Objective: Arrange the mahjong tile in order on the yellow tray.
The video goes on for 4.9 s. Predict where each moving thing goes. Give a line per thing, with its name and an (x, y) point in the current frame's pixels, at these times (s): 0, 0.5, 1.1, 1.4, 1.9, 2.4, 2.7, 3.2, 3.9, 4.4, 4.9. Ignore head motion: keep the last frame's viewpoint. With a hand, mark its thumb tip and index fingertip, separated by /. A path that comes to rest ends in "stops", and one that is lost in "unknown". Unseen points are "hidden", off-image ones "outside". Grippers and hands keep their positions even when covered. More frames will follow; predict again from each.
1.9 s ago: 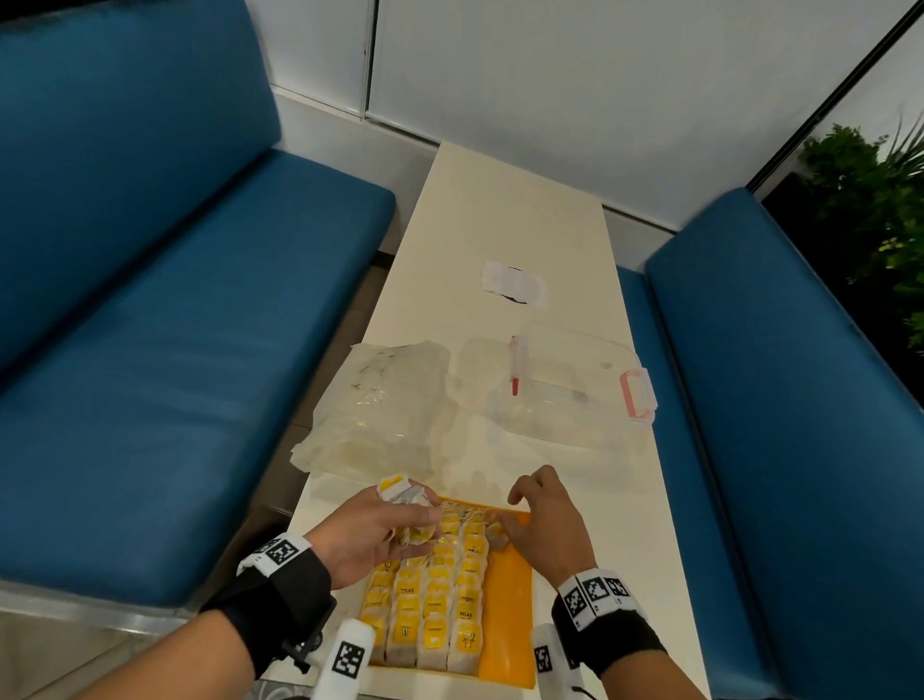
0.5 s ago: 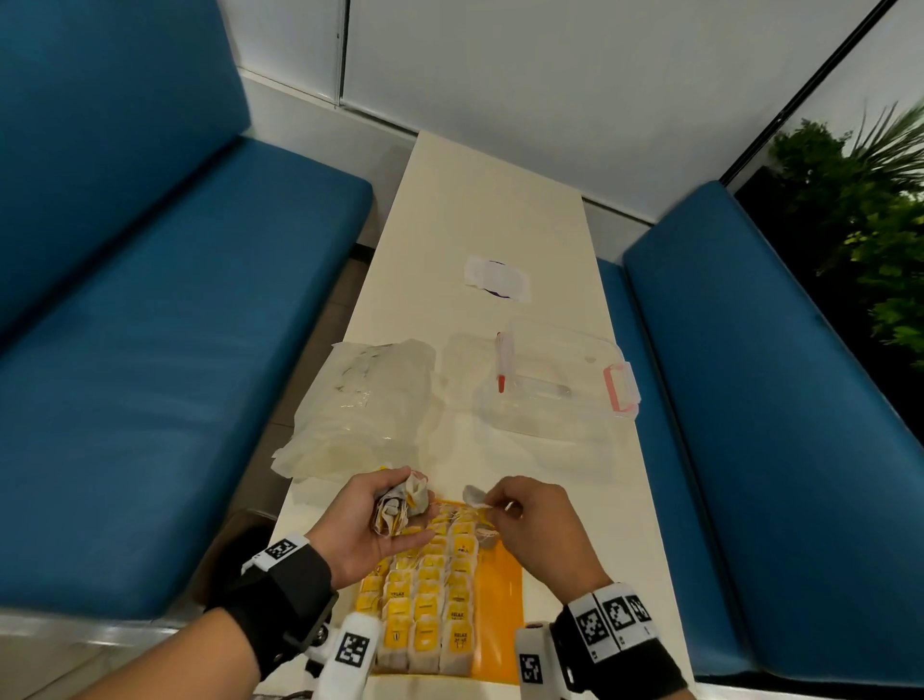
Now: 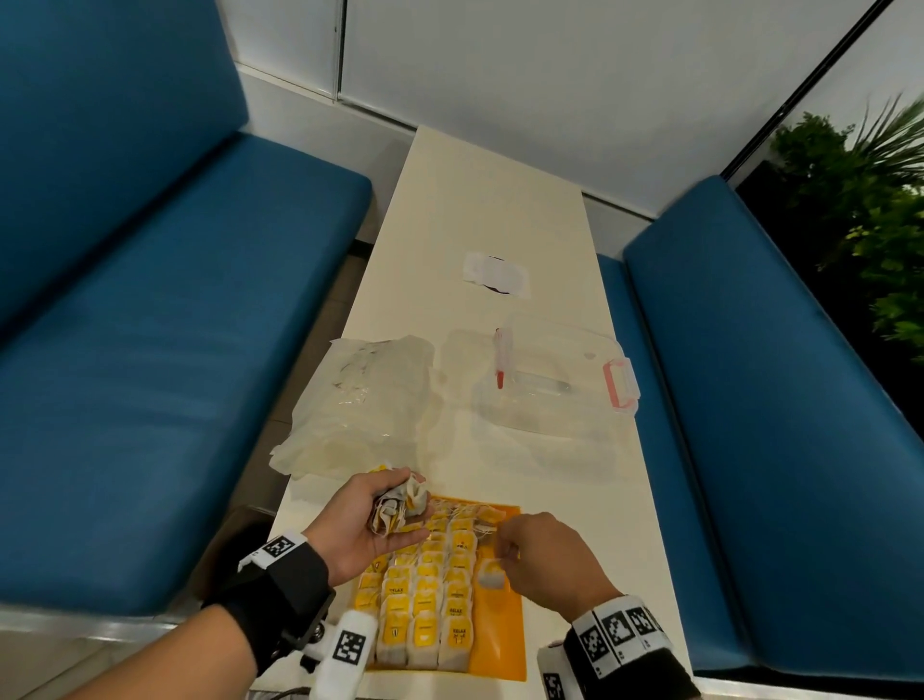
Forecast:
yellow-and-white tile: (492, 574) (487, 549) (488, 547) (488, 546) (489, 544) (489, 544) hidden hidden hidden hidden hidden
yellow-and-white tile: hidden hidden hidden hidden (481, 491) (495, 595) (488, 572) (488, 556) hidden hidden hidden
left hand: (408, 474)/(425, 484) (409, 477)/(426, 486) (409, 477)/(427, 486) (412, 473)/(432, 485) (405, 468)/(424, 475) (408, 475)/(427, 483) (408, 475)/(425, 482) (410, 477)/(429, 485) (422, 468)/(446, 486) (404, 459)/(443, 481) (407, 463)/(430, 493)
right hand: (503, 555)/(495, 553) (496, 530)/(493, 533) (455, 510)/(454, 484) (443, 509)/(426, 473) (491, 495)/(488, 496) (507, 576)/(494, 574) (506, 545)/(493, 544) (495, 525)/(496, 525) (432, 507)/(415, 482) (432, 511)/(415, 485) (434, 497)/(423, 485)

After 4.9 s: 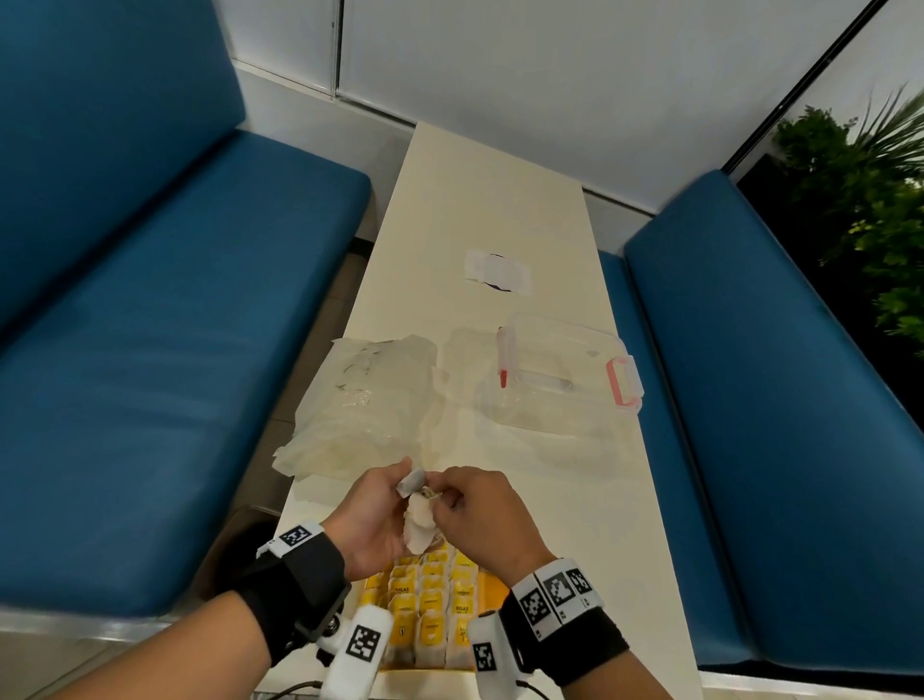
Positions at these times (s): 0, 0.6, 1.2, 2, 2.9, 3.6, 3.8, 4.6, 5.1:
yellow-and-white tile: hidden (484, 477) (501, 596) (491, 562) (493, 565) hidden hidden hidden hidden
yellow-and-white tile: hidden hidden hidden hidden (480, 480) (493, 595) (489, 579) hidden hidden
right hand: (439, 498)/(428, 485) (498, 468)/(484, 466) (520, 570)/(505, 575) (509, 536)/(501, 538) (480, 473)/(487, 473) (506, 568)/(490, 569) (509, 557)/(494, 557) (453, 548)/(434, 525) (428, 534)/(422, 532)

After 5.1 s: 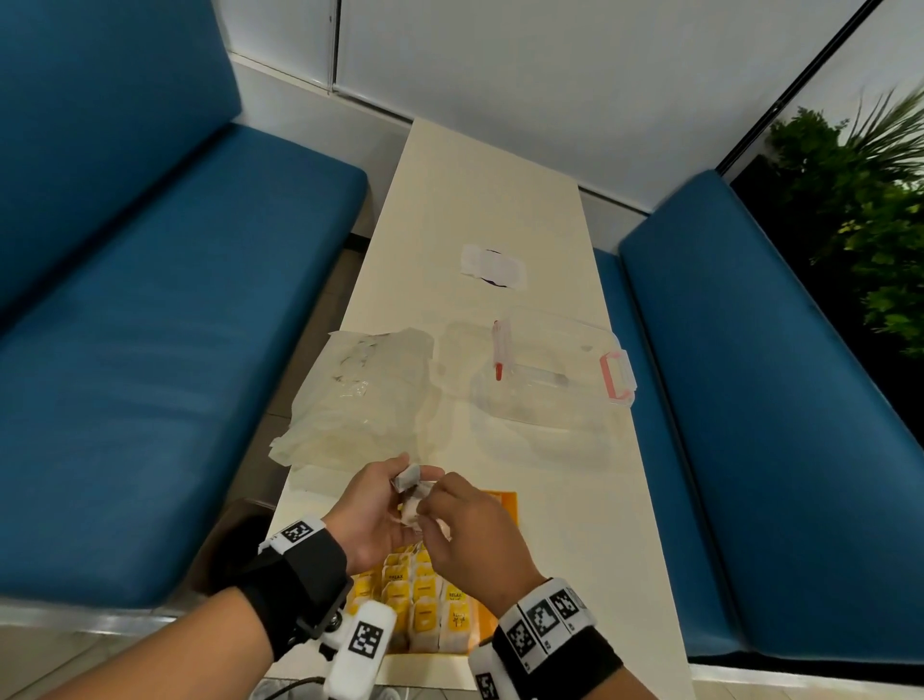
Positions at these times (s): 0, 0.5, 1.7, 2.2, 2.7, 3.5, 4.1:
yellow-and-white tile: hidden (459, 486) (481, 574) (479, 571) hidden hidden (486, 561)
yellow-and-white tile: hidden hidden hidden hidden hidden (429, 503) (467, 475)
right hand: (424, 521)/(417, 519) (478, 483)/(472, 483) (501, 552)/(492, 550) (483, 584)/(477, 584) (467, 544)/(464, 516) (430, 505)/(437, 500) (482, 466)/(472, 466)

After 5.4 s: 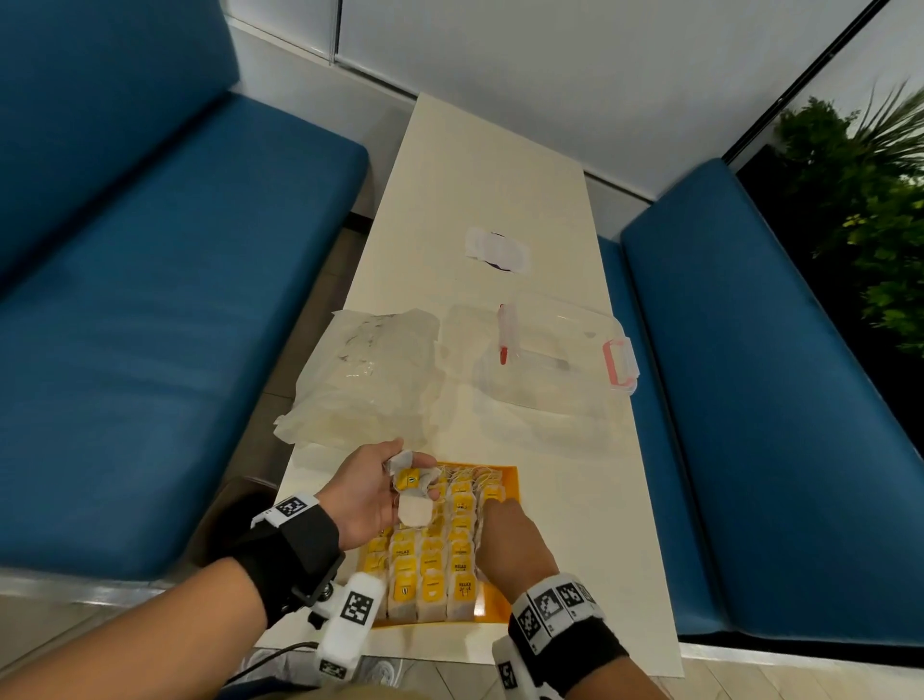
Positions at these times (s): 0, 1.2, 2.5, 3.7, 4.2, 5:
bunch of yellow-and-white tiles: (411, 491) (417, 474) (405, 477) (404, 465) hidden hidden
yellow-and-white tile: (414, 509) (436, 483) hidden hidden hidden hidden
yellow-and-white tile: hidden hidden (407, 484) (427, 489) (463, 473) (496, 589)
right hand: (479, 526)/(481, 518) (445, 492)/(438, 484) (492, 533)/(483, 529) (435, 490)/(409, 468) (466, 470)/(462, 463) (518, 568)/(498, 573)

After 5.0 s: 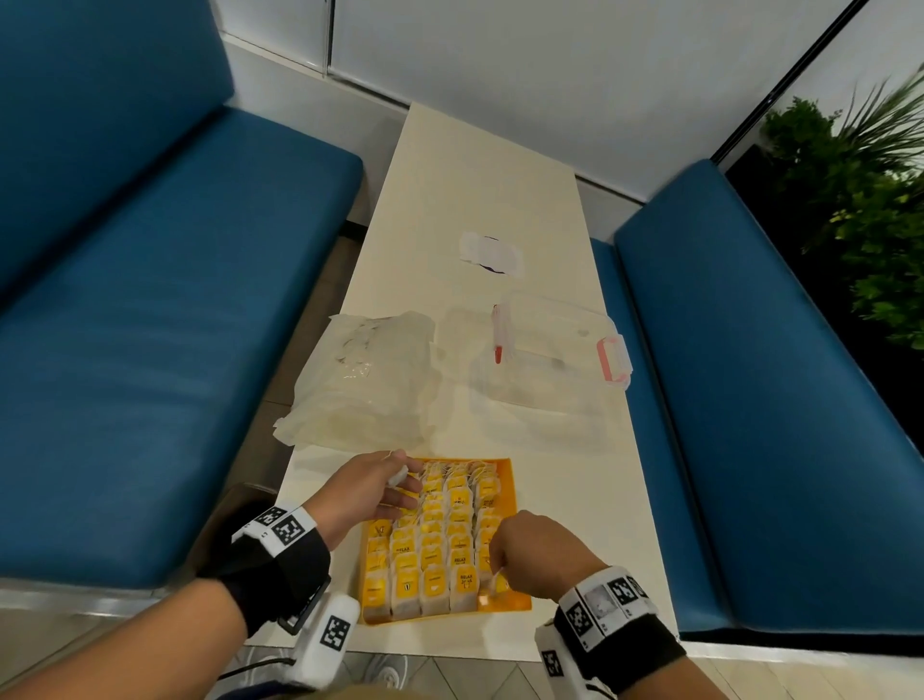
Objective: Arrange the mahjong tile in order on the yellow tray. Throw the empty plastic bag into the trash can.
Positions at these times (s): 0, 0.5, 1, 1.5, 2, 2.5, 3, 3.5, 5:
translucent plastic bag: (362, 380) (362, 380) (362, 380) (362, 380) (362, 380) (362, 380) (362, 380) (362, 380) (343, 378)
yellow-and-white tile: (397, 475) (397, 492) (397, 494) (426, 484) (448, 469) (493, 586) (483, 594) hidden hidden
left hand: (400, 454)/(420, 473) (400, 455)/(418, 474) (411, 446)/(434, 465) (438, 431)/(464, 468) (442, 479)/(447, 481) (388, 523)/(387, 497) (384, 522)/(387, 497) (387, 522)/(386, 496) (303, 392)/(312, 376)
right hand: (516, 562)/(497, 568) (488, 548)/(478, 544) (481, 504)/(474, 498) (432, 473)/(426, 464) (463, 461)/(458, 460) (514, 564)/(504, 573) (491, 570)/(481, 567) (484, 568)/(478, 563) (341, 376)/(355, 344)

